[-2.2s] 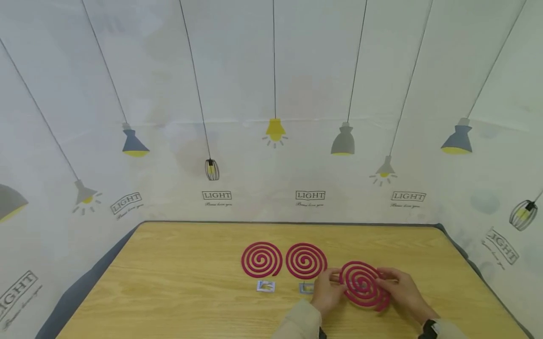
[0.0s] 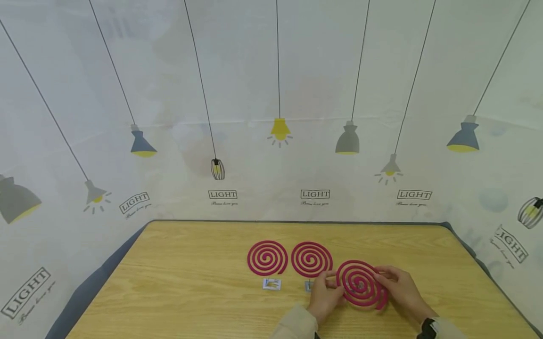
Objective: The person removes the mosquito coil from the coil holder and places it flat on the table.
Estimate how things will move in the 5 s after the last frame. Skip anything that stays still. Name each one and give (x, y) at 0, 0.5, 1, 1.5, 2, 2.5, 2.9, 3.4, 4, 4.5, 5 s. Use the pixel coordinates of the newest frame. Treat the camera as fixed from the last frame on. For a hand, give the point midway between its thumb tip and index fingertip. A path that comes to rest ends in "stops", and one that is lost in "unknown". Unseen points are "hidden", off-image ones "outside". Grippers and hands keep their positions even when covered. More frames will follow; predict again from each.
magenta spiral mosquito coil: (361, 283) (361, 282) (360, 277) (358, 271) (356, 266) (354, 260) (354, 257) (348, 251) (349, 252) (350, 254) (353, 255)
left hand: (338, 275) (338, 273) (337, 269) (335, 264) (333, 260) (332, 255) (332, 253) (328, 249) (328, 253) (331, 255) (335, 258)
right hand: (371, 267) (371, 265) (371, 262) (370, 258) (371, 256) (373, 255) (372, 251) (364, 244) (365, 245) (366, 249) (368, 250)

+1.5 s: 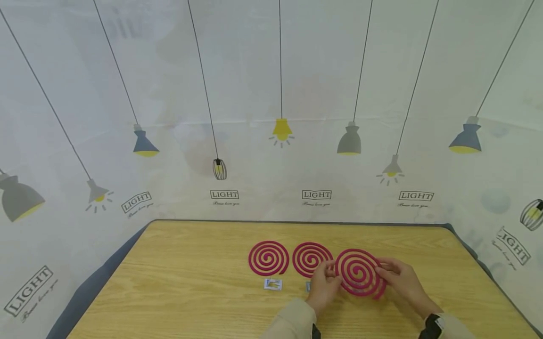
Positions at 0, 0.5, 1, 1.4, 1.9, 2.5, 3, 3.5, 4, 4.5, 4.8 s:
magenta spiral mosquito coil: (359, 272) (357, 267) (355, 261) (355, 257) (349, 252) (350, 252) (351, 254) (355, 256) (356, 259) stops
left hand: (337, 264) (335, 261) (334, 256) (334, 253) (329, 249) (330, 254) (332, 256) (336, 259) (341, 262) stops
right hand: (372, 258) (373, 256) (374, 256) (373, 251) (365, 245) (367, 246) (367, 250) (370, 251) (370, 255) stops

